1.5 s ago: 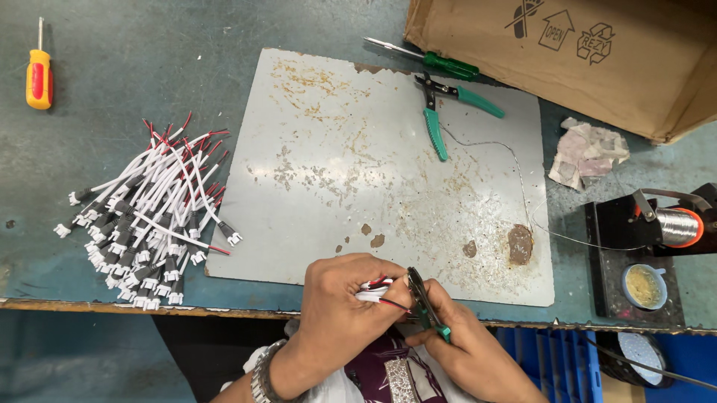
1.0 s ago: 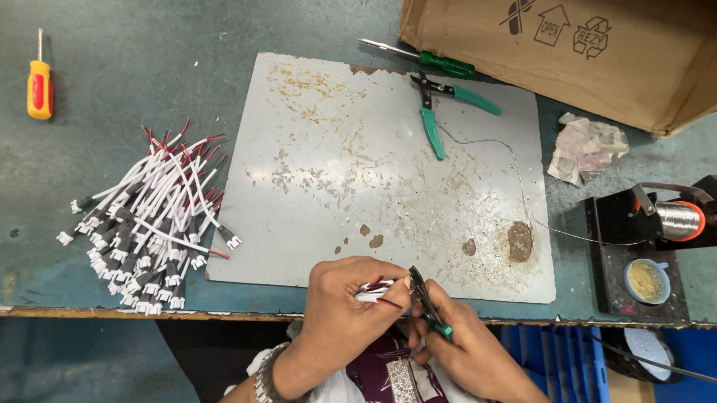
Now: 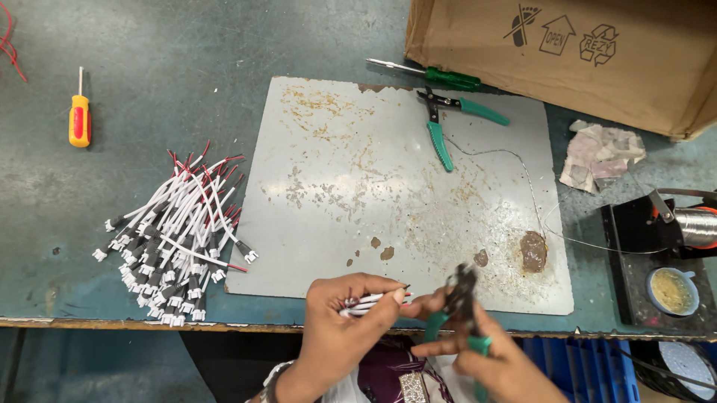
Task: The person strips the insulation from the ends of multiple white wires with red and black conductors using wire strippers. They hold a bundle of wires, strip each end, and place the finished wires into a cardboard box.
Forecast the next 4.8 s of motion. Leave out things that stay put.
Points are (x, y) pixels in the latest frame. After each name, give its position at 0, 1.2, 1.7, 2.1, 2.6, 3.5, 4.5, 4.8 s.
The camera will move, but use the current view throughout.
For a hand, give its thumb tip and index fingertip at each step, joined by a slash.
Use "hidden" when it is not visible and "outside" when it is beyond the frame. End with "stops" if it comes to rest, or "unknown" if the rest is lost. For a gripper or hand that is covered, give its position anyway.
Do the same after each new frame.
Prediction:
green-handled wire strippers: (463, 319) (449, 324) (452, 322) (445, 323) (507, 292) (444, 341) (423, 310) (424, 314)
small bundle of white wires: (365, 302) (387, 315) (391, 315) (384, 315) (360, 297) (382, 283) (377, 286) (371, 286)
left hand: (395, 295)/(401, 290) (421, 300)/(418, 288) (423, 297)/(421, 288) (419, 302)/(420, 295) (390, 290)/(396, 288) (387, 276)/(385, 275) (393, 286)/(392, 286) (392, 286)/(393, 287)
right hand: (466, 365)/(433, 293) (450, 351)/(426, 293) (449, 348)/(432, 302) (443, 352)/(424, 319) (505, 323)/(492, 275) (437, 368)/(413, 334) (421, 347)/(394, 279) (423, 348)/(398, 293)

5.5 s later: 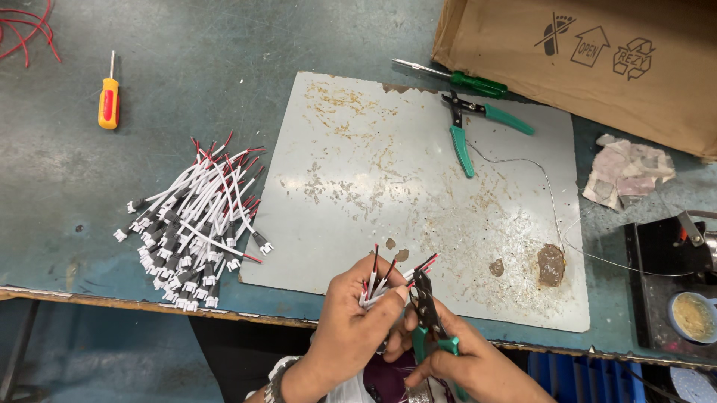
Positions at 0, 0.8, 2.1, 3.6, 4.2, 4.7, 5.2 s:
green-handled wire strippers: (430, 325) (436, 329) (434, 328) (439, 322) (433, 334) (444, 328) (443, 334)
small bundle of white wires: (381, 291) (389, 288) (385, 293) (393, 291) (388, 286) (383, 300) (389, 306)
left hand: (403, 289)/(403, 293) (411, 287)/(407, 286) (412, 293)/(410, 298) (417, 292)/(412, 293) (415, 289)/(417, 291) (410, 299)/(409, 302) (413, 306)/(419, 307)
right hand: (427, 360)/(406, 300) (431, 369)/(406, 305) (434, 365)/(416, 292) (433, 350)/(407, 286) (430, 369)/(411, 338) (449, 366)/(414, 303) (442, 365)/(412, 308)

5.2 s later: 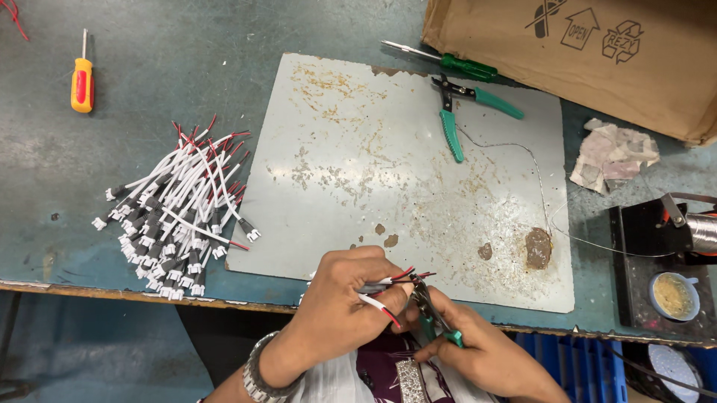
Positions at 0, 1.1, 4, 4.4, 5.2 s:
green-handled wire strippers: (432, 318) (431, 316) (541, 269) (533, 267) (451, 300)
small bundle of white wires: (379, 291) (384, 284) (344, 167) (391, 187) (379, 282)
left hand: (403, 290)/(408, 291) (406, 288)/(395, 289) (365, 94)/(379, 114) (404, 176)/(400, 162) (415, 274)/(418, 280)
right hand: (432, 348)/(402, 294) (436, 346)/(401, 285) (521, 301)/(516, 252) (510, 303)/(503, 253) (438, 326)/(427, 285)

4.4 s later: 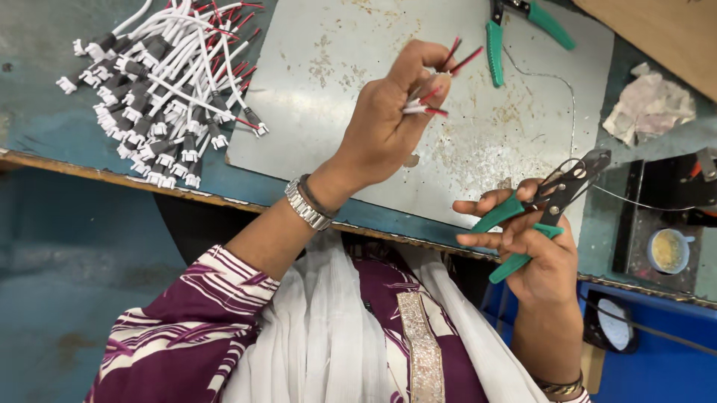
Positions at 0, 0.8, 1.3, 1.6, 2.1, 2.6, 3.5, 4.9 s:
green-handled wire strippers: (544, 209) (448, 236) (427, 243) (422, 248) (419, 246) (476, 265) (476, 258) (414, 248)
small bundle of white wires: (420, 101) (390, 203) (389, 209) (383, 205) (393, 205) (385, 203) (374, 200) (379, 212)
left hand: (437, 90)/(436, 72) (430, 199)/(430, 207) (431, 214)/(428, 212) (420, 208)/(415, 215) (431, 203)/(424, 206) (426, 203)/(416, 206) (407, 201)/(401, 201) (412, 216)/(411, 222)
right hand: (512, 242)/(517, 193) (432, 259)/(427, 219) (418, 273)/(413, 215) (414, 275)/(409, 217) (412, 275)/(408, 216) (437, 268)/(458, 245) (439, 270)/(456, 243) (407, 272)/(395, 222)

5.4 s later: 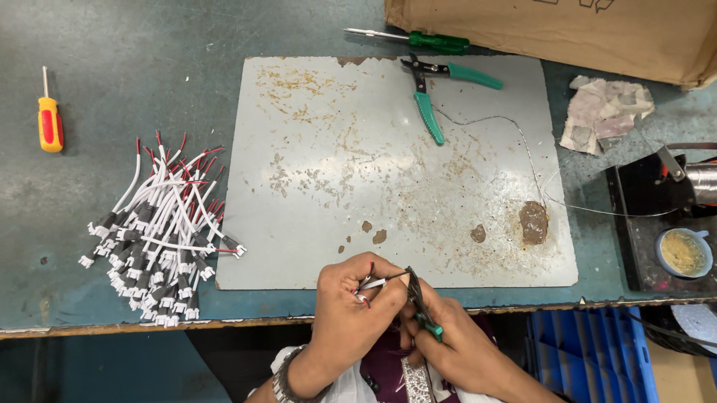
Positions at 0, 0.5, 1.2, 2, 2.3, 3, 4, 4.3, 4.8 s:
green-handled wire strippers: (421, 306) (427, 315) (429, 309) (433, 305) (432, 303) (430, 317) (434, 307) stops
small bundle of white wires: (370, 287) (373, 285) (382, 295) (383, 300) (381, 297) (372, 279) (379, 284) stops
left hand: (403, 279)/(408, 284) (401, 275)/(406, 265) (411, 276)/(409, 274) (413, 282)/(410, 276) (413, 279)/(415, 276) (406, 270)/(412, 268) (413, 278)/(415, 277) (412, 283)/(413, 284) (412, 285)/(412, 284)
right hand: (421, 334)/(391, 276) (425, 347)/(404, 313) (432, 340)/(415, 277) (434, 334)/(408, 275) (433, 336)/(405, 294) (428, 348)/(408, 323) (434, 340)/(414, 286) (436, 346)/(415, 285) (440, 344)/(416, 270)

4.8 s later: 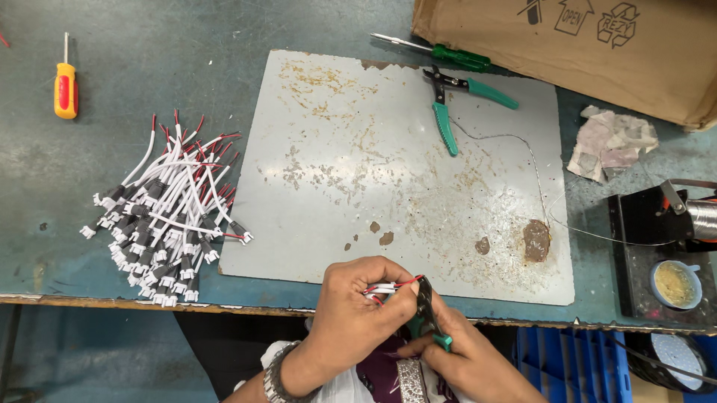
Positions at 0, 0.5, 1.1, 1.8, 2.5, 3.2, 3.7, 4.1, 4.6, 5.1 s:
left hand: (413, 289)/(412, 289) (411, 289)/(413, 290) (415, 289)/(417, 292) (408, 291)/(413, 295) (412, 289)/(410, 292) (411, 283)/(415, 284) (410, 282)/(415, 279) (411, 275)/(413, 269) (418, 280)/(417, 284) (411, 288)/(410, 285)
right hand: (431, 352)/(413, 277) (430, 352)/(411, 278) (430, 345)/(399, 296) (428, 361)/(402, 319) (431, 350)/(409, 278) (424, 340)/(402, 293) (422, 359)/(407, 329) (426, 351)/(405, 317) (427, 354)/(409, 288) (431, 349)/(406, 283)

